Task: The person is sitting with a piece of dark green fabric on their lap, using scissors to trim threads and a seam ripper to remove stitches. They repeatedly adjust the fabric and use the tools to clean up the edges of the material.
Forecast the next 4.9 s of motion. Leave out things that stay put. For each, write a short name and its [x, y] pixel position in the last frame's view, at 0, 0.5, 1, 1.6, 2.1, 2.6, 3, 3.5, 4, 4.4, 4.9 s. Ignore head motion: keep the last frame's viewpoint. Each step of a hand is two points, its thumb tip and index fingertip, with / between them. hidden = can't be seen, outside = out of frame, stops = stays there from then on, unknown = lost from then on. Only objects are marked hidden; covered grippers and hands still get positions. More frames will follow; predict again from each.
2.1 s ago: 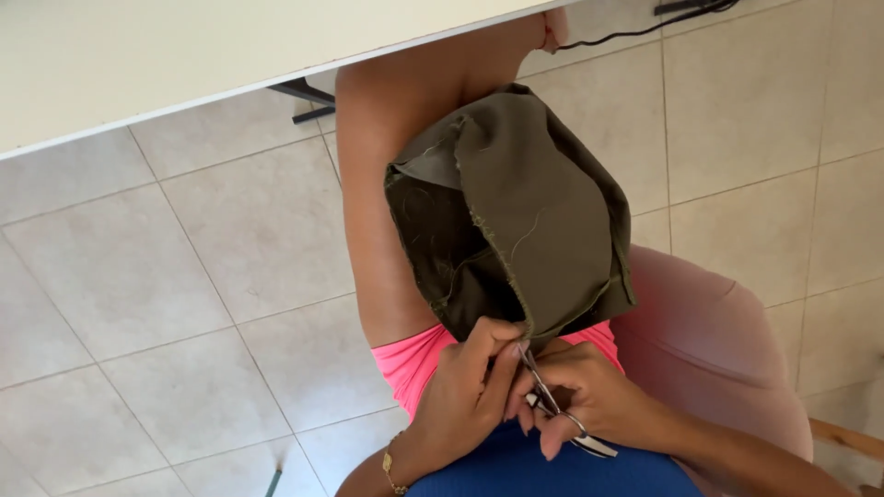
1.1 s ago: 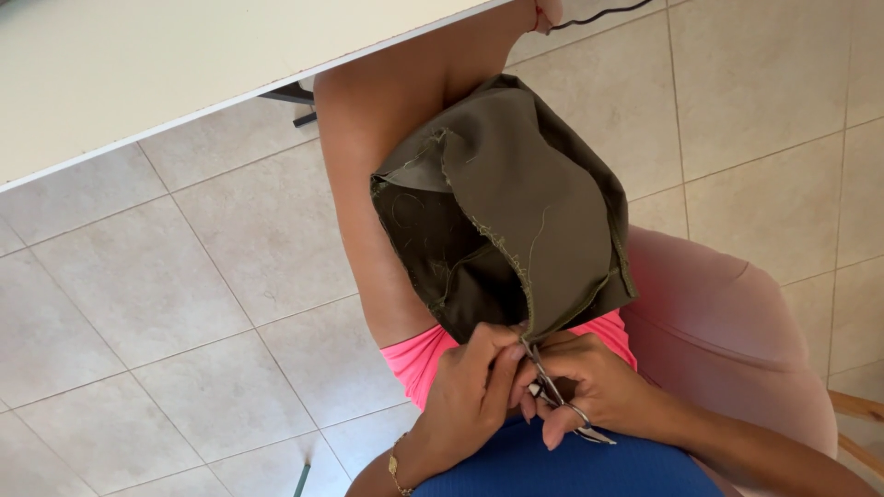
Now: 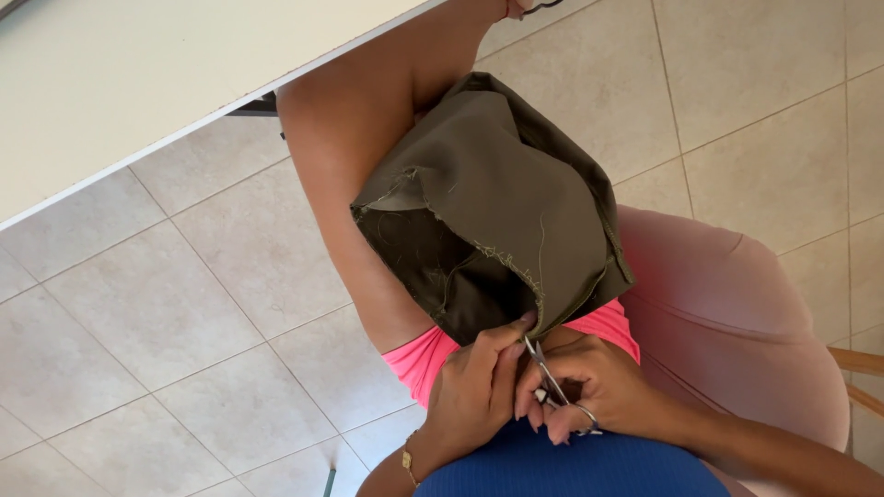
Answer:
dark green fabric piece: [495, 214] [500, 215] [467, 186] [491, 182] [500, 208] [500, 206] stops
small metal scissors: [551, 384] [556, 387] [542, 290] [395, 264] [563, 370] [551, 372] [551, 368] [550, 366] [553, 365] stops
left hand: [514, 352]/[524, 323] [522, 352]/[533, 331] [526, 358]/[521, 349] [506, 328]/[494, 338] [515, 332]/[513, 338] [512, 335]/[515, 341] [513, 336]/[516, 341] [514, 341]/[519, 339] [515, 346]/[524, 334] [515, 343]/[524, 329] [516, 341]/[523, 314]
right hand: [548, 438]/[524, 413] [541, 440]/[529, 403] [509, 316]/[481, 287] [388, 308]/[370, 256] [549, 444]/[545, 390] [533, 436]/[533, 391] [530, 431]/[531, 390] [529, 426]/[531, 390] [525, 411]/[534, 397] [539, 415]/[537, 402] [537, 428]/[541, 406]

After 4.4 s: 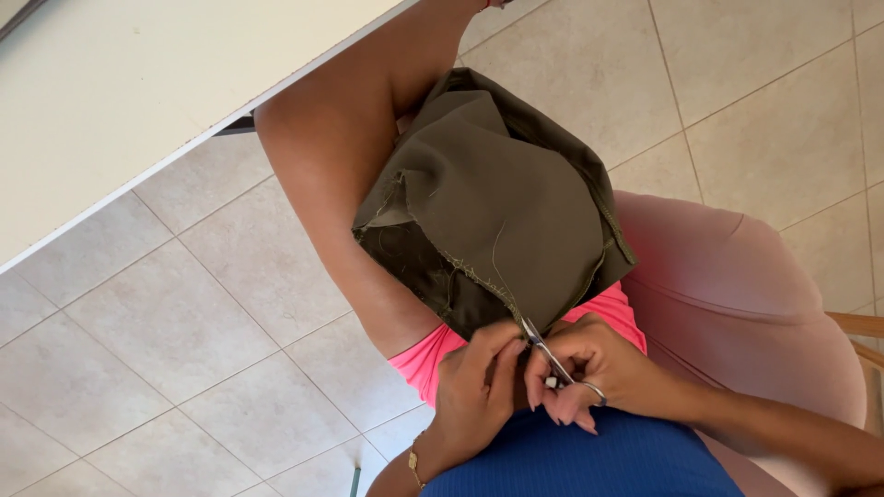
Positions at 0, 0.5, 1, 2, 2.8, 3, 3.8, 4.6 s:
small metal scissors: [558, 366] [557, 369] [558, 366] [573, 374] [574, 374] [574, 374] [576, 374] [573, 368]
left hand: [513, 345]/[521, 330] [513, 343]/[518, 316] [517, 346]/[525, 321] [539, 342]/[540, 338] [536, 346]/[540, 339] [532, 344]/[539, 340] [535, 345]/[538, 334] [541, 352]/[541, 337]
right hand: [540, 417]/[539, 403] [539, 430]/[542, 407] [539, 426]/[541, 402] [551, 438]/[548, 400] [557, 432]/[557, 410] [552, 432]/[559, 409] [558, 435]/[556, 411] [551, 419]/[555, 403]

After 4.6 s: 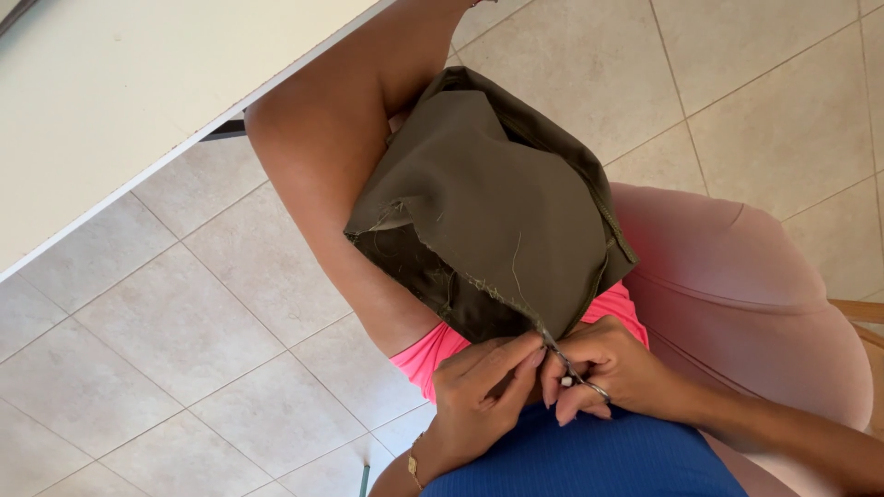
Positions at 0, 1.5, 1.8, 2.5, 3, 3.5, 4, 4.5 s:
dark green fabric piece: [489, 207] [485, 211] [426, 220] [457, 371] [463, 312] [494, 247] [500, 244] [502, 243]
small metal scissors: [570, 367] [609, 354] [492, 309] [401, 203] [397, 223] [524, 360] [518, 352] [518, 352]
left hand: [537, 353]/[537, 338] [514, 351]/[515, 337] [469, 352]/[477, 338] [479, 448]/[442, 426] [448, 319]/[448, 325] [475, 324]/[475, 332] [473, 331]/[475, 294] [477, 334]/[472, 294]
right hand: [548, 419]/[554, 403] [567, 401]/[561, 366] [486, 377]/[459, 319] [365, 274]/[372, 245] [379, 263]/[367, 220] [514, 418]/[508, 401] [498, 398]/[496, 388] [497, 400]/[499, 389]

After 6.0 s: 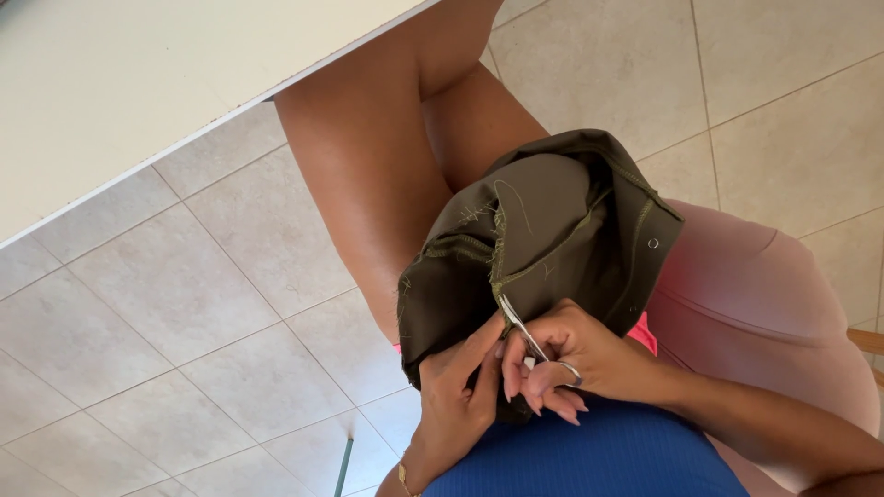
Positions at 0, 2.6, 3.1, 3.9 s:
dark green fabric piece: [535, 248] [461, 367] [412, 495] [406, 367]
small metal scissors: [533, 344] outside stops
left hand: [494, 345]/[504, 311] [325, 352]/[347, 336] outside [338, 331]/[328, 338]
right hand: [507, 384]/[515, 391] [461, 139]/[395, 105] [668, 483]/[637, 451] [392, 346]/[401, 348]

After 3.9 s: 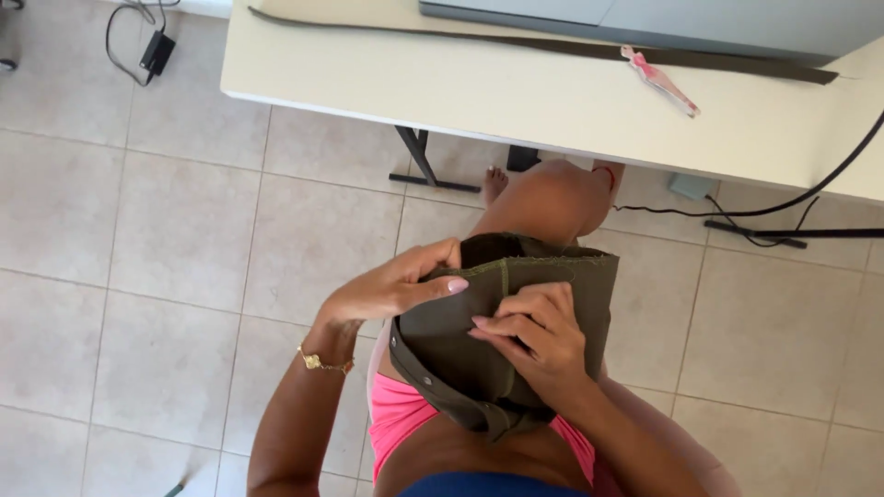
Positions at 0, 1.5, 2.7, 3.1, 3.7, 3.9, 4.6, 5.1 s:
dark green fabric piece: [490, 331] [542, 334] [554, 320] [553, 319] [555, 325] [533, 330] [533, 330] [533, 317]
pink metal tweezers: [662, 81] [660, 75] [649, 282] [671, 286] outside [767, 216] [815, 241] [688, 292]
left hand: [466, 281]/[443, 286] [576, 255]/[569, 251] [583, 255]/[600, 247] [584, 261]/[600, 253] [552, 244]/[566, 235] [575, 220]/[581, 162] outside [509, 249]/[511, 244]
right hand: [470, 324]/[483, 324] [672, 82]/[679, 83] [609, 272]/[621, 275] [630, 271]/[642, 280] [836, 194]/[858, 217] [697, 195]/[729, 203] [793, 240]/[795, 232] [672, 293]/[662, 283]

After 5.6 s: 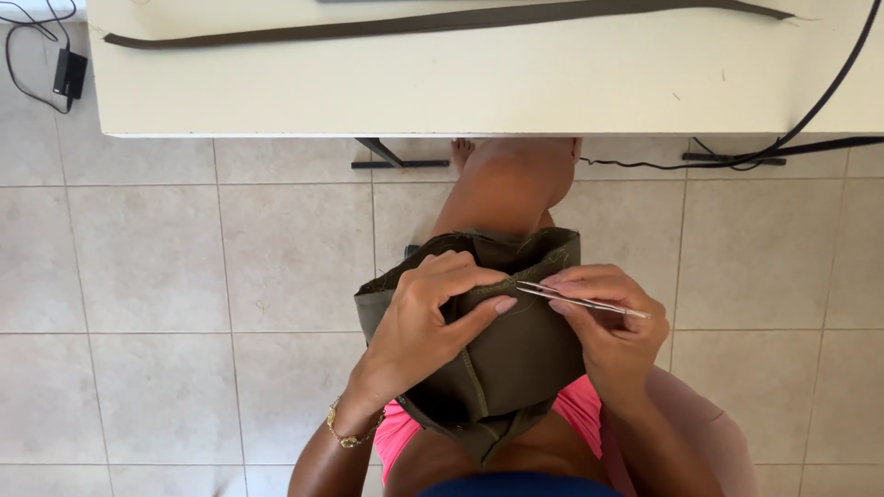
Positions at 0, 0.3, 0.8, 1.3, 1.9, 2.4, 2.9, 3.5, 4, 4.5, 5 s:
dark green fabric piece: [486, 345] [485, 346] [489, 346] [496, 347] [496, 347] [496, 347] [498, 344] [477, 377] [477, 377] [477, 377] [481, 354]
pink metal tweezers: [583, 300] [591, 301] [681, 285] [745, 285] [611, 74] [626, 91] [626, 91] [626, 91] [624, 83] [758, 96] [587, 290]
left hand: [510, 301]/[514, 286] [511, 301]/[515, 291] [513, 304]/[509, 294] [533, 299]/[538, 255] [575, 266]/[582, 253] [530, 288]/[529, 268] [519, 296]/[525, 292] [558, 298]/[580, 229] outside outside [500, 291]/[504, 278]
right hand: [552, 297]/[562, 290] [559, 289]/[569, 291] [649, 259]/[664, 269] [714, 255]/[731, 260] [618, 81]/[633, 51] [585, 276]/[547, 276] [577, 262]/[549, 267] [630, 226]/[585, 240] [623, 98]/[657, 48] [715, 114]/[714, 111] [545, 289]/[561, 280]

